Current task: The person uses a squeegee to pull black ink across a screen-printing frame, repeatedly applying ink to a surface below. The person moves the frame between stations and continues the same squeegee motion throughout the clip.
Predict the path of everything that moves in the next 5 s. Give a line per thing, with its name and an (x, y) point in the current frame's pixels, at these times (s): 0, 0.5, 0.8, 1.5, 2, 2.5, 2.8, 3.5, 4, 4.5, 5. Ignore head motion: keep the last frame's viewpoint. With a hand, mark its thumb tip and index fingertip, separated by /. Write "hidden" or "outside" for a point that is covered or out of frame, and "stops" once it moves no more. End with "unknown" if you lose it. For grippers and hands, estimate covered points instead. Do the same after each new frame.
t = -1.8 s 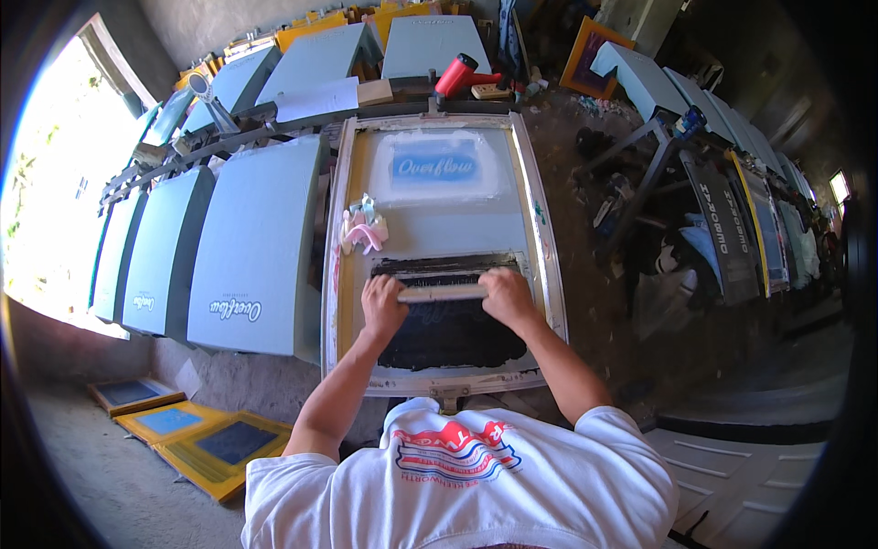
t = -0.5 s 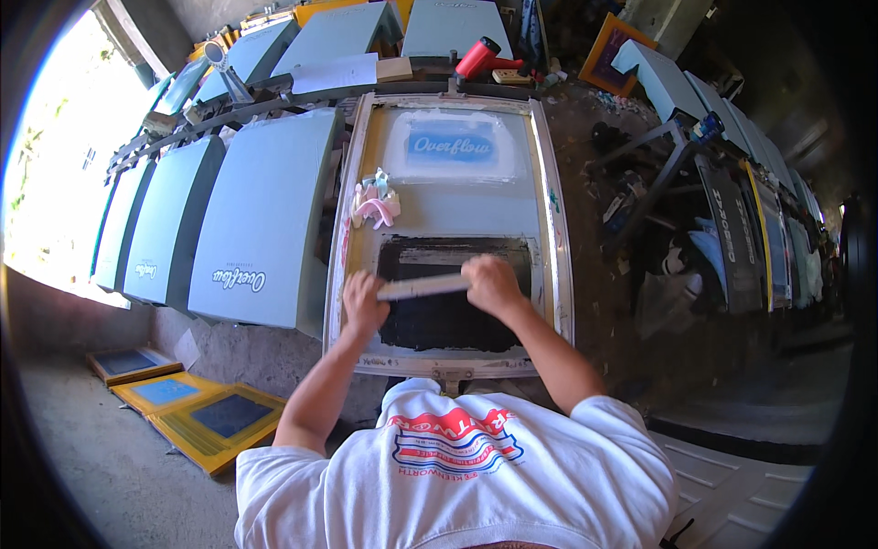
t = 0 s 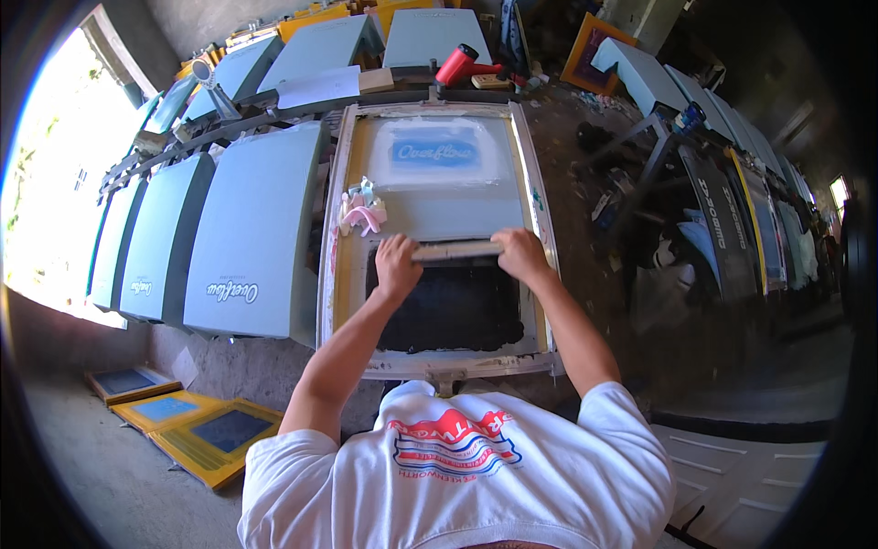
screen-printing frame: (436, 229) (436, 229) (436, 229) (436, 229) (436, 229) (440, 236) (439, 235) (441, 236) (496, 180) (535, 162) (544, 181)
metal-handled squeegee: (456, 251) (448, 325) (437, 250) (439, 257) (444, 345) (450, 361) (450, 361) (451, 365) (496, 325) (516, 304) (553, 303)
left hand: (412, 266)/(413, 253) (401, 328)/(404, 315) (394, 263)/(396, 251) (395, 266)/(398, 253) (395, 355)/(407, 340) (321, 334)/(322, 340) (321, 327)/(327, 342) (318, 332)/(325, 345) (346, 264)/(351, 276) (374, 227)/(376, 242) (413, 247)/(415, 260)
right hand: (504, 253)/(494, 247) (500, 325)/(497, 321) (487, 260)/(484, 258) (488, 261)/(482, 254) (499, 343)/(492, 334) (550, 343)/(557, 321) (562, 325)/(566, 316) (570, 324)/(571, 316) (623, 305)/(626, 296) (643, 303)/(645, 296) (653, 287)/(654, 281)

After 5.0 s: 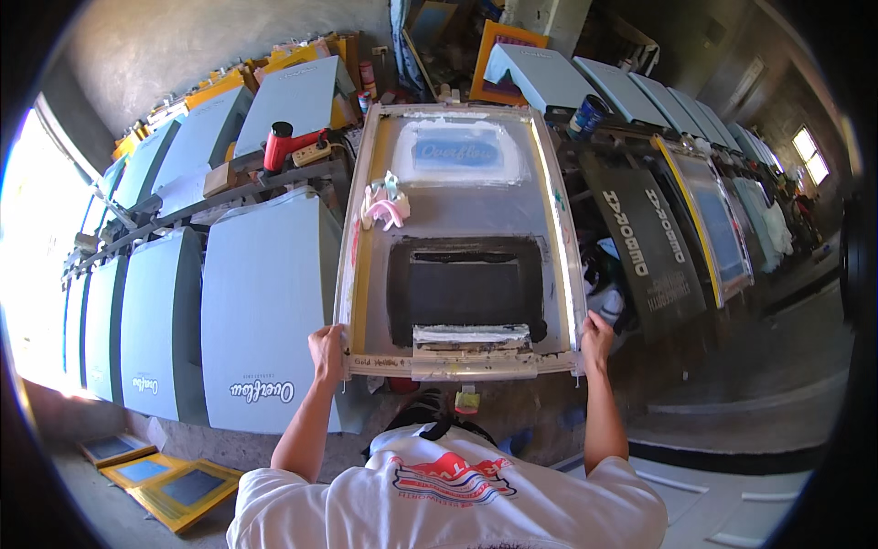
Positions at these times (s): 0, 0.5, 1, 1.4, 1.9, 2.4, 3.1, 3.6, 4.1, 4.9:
screen-printing frame: (460, 233) (446, 195) (442, 145) (443, 112) (439, 70) (471, 49) (507, 50) (542, 58) (567, 55) (615, 64)
metal-handled squeegee: (472, 355) (473, 304) (469, 235) (472, 183) (449, 122) (446, 87) (454, 68) (482, 52) (512, 51) (575, 61)
left hand: (338, 326)/(343, 335) (342, 290)/(346, 297) (346, 226)/(349, 234) (360, 177)/(361, 184) (354, 106)/(355, 113) (382, 56)/(379, 62) (432, 34)/(428, 38) (480, 27)/(475, 28) (511, 29)/(508, 31) (563, 39)/(560, 40)
right hand: (585, 318)/(587, 310) (575, 263)/(576, 257) (563, 204)/(564, 199) (555, 161)/(555, 157) (531, 124)/(533, 121) (525, 109)/(529, 111) (508, 102)/(514, 108) (510, 83)/(516, 92) (539, 80)/(545, 88) (607, 88)/(612, 94)

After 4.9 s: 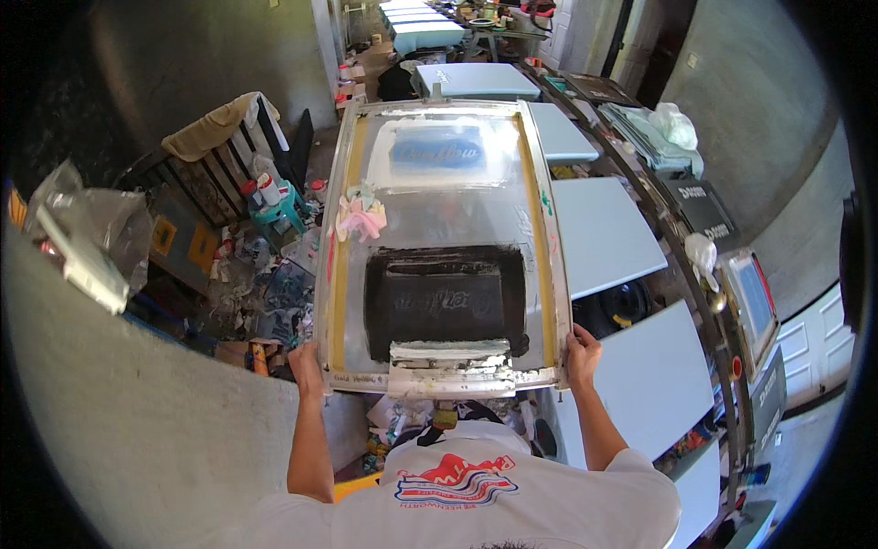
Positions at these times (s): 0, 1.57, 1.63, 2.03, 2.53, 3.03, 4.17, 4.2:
screen-printing frame: (440, 239) (374, 70) (373, 67) (367, 51) (372, 39) (369, 30) (379, 16) (379, 15)
metal-handled squeegee: (451, 372) (381, 117) (380, 113) (367, 87) (368, 67) (367, 52) (375, 31) (375, 31)
left hand: (312, 342)/(317, 354) (302, 124)/(303, 132) (302, 120)/(302, 127) (303, 89)/(303, 95) (315, 68)/(315, 72) (319, 55)/(317, 58) (337, 35)/(336, 37) (338, 34)/(337, 36)
right hand: (572, 335)/(573, 324) (454, 97)/(458, 98) (451, 94)/(455, 94) (433, 76)/(435, 75) (425, 60)/(428, 61) (417, 45)/(420, 45) (414, 26)/(417, 27) (415, 25)/(417, 26)

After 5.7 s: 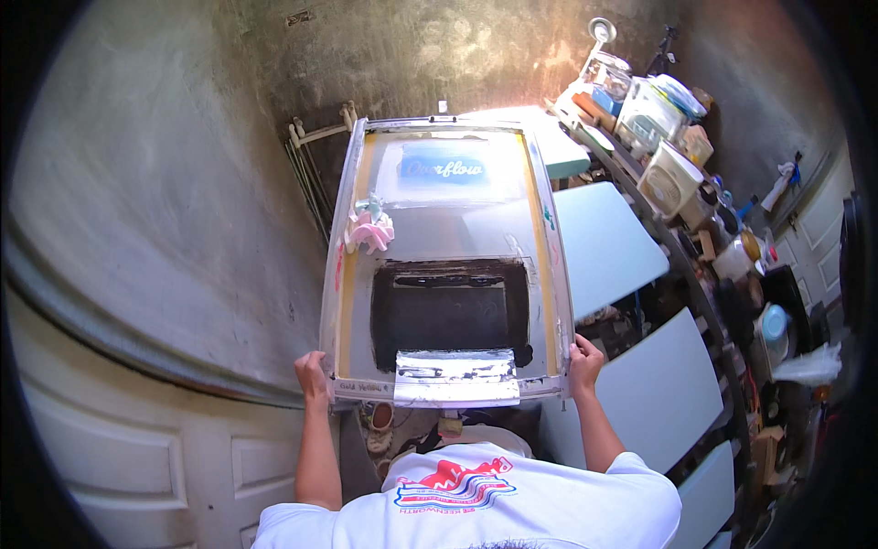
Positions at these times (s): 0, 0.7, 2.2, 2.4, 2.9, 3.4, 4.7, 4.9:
screen-printing frame: (447, 253) (425, 199) (404, 172) (402, 181) (422, 195) (434, 201) (429, 183) (429, 183)
metal-handled squeegee: (456, 380) (428, 314) (342, 251) (341, 257) (364, 275) (378, 281) (412, 201) (429, 201)
left hand: (319, 352)/(320, 365) (306, 286)/(306, 298) (292, 186)/(290, 193) (291, 189)/(290, 197) (312, 200)/(309, 210) (325, 207)/(319, 219) (383, 193)/(389, 189) (396, 193)/(402, 188)
right hand: (572, 345)/(574, 334) (542, 291)/(545, 281) (440, 299)/(450, 299) (436, 304)/(446, 305) (467, 320)/(476, 320) (479, 321)/(488, 321) (445, 216)/(443, 213) (454, 223)/(453, 219)

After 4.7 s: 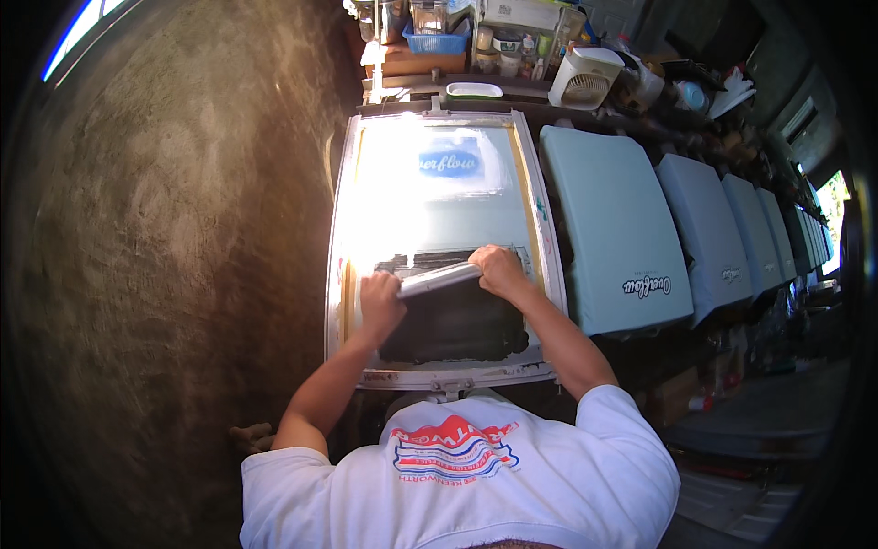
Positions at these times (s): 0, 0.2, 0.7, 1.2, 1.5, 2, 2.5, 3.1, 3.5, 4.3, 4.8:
screen-printing frame: (442, 242) (442, 242) (442, 242) (442, 242) (442, 242) (442, 242) (442, 242) (442, 242) (442, 242) (449, 264) (436, 258)
metal-handled squeegee: (438, 279) (455, 266) (440, 343) (439, 362) (437, 267) (438, 300) (441, 346) (438, 360) (438, 277) (459, 392) (449, 387)
left hand: (396, 293)/(402, 286) (410, 281)/(416, 273) (394, 343)/(397, 336) (396, 360)/(397, 352) (393, 285)/(395, 279) (393, 306)/(398, 300) (396, 347)/(399, 339) (394, 362)/(397, 355) (392, 289)/(399, 279) (333, 361)/(330, 359) (322, 349)/(329, 365)
right hand: (485, 269)/(479, 267) (501, 271)/(495, 267) (490, 341)/(487, 337) (490, 362)/(486, 355) (485, 275)/(478, 270) (491, 301)/(486, 298) (493, 346)/(491, 339) (495, 361)/(487, 351) (489, 287)/(484, 281) (555, 370)/(560, 349) (569, 342)/(571, 335)

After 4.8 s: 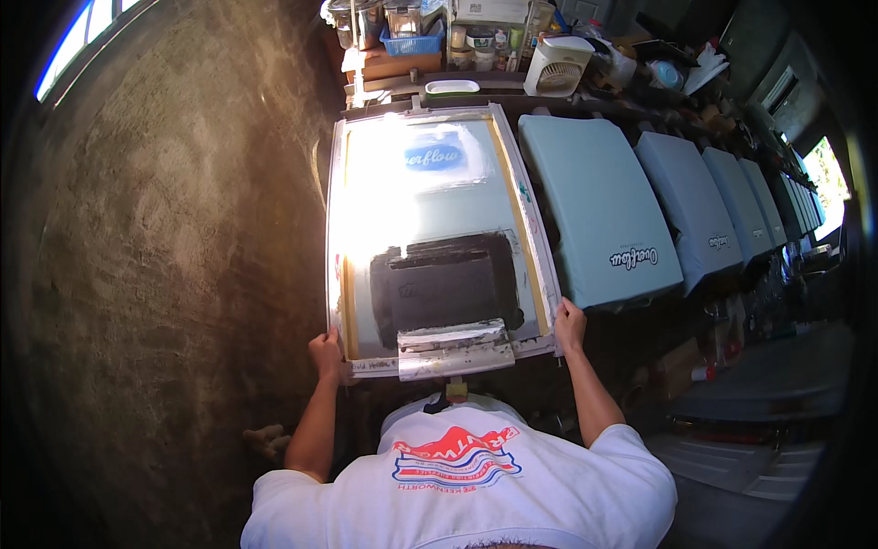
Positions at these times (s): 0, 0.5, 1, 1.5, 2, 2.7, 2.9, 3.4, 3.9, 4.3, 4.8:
screen-printing frame: (434, 233) (526, 200) (682, 212) (705, 216) (697, 209) stops
metal-handled squeegee: (454, 351) (548, 327) (696, 299) (717, 289) (712, 281) (723, 270) (721, 244) (713, 244) (713, 239) (706, 205) (719, 242)
left hand: (334, 325)/(340, 340) (421, 307)/(430, 324) (642, 288)/(637, 301) (680, 278)/(672, 291) (677, 268)/(671, 285) (715, 285)/(719, 272) (709, 250)/(712, 241) (701, 251)/(705, 244) (701, 244)/(706, 239) (693, 216)/(697, 210) (707, 250)/(712, 242)
right hand: (562, 302)/(564, 297) (635, 277)/(635, 271) (730, 266)/(727, 263) (741, 262)/(738, 259) (735, 255)/(732, 252) (738, 272)/(735, 264) (732, 242)/(732, 240) (726, 241)/(727, 240) (725, 238)/(725, 238) (718, 212)/(717, 212) (731, 241)/(731, 239)

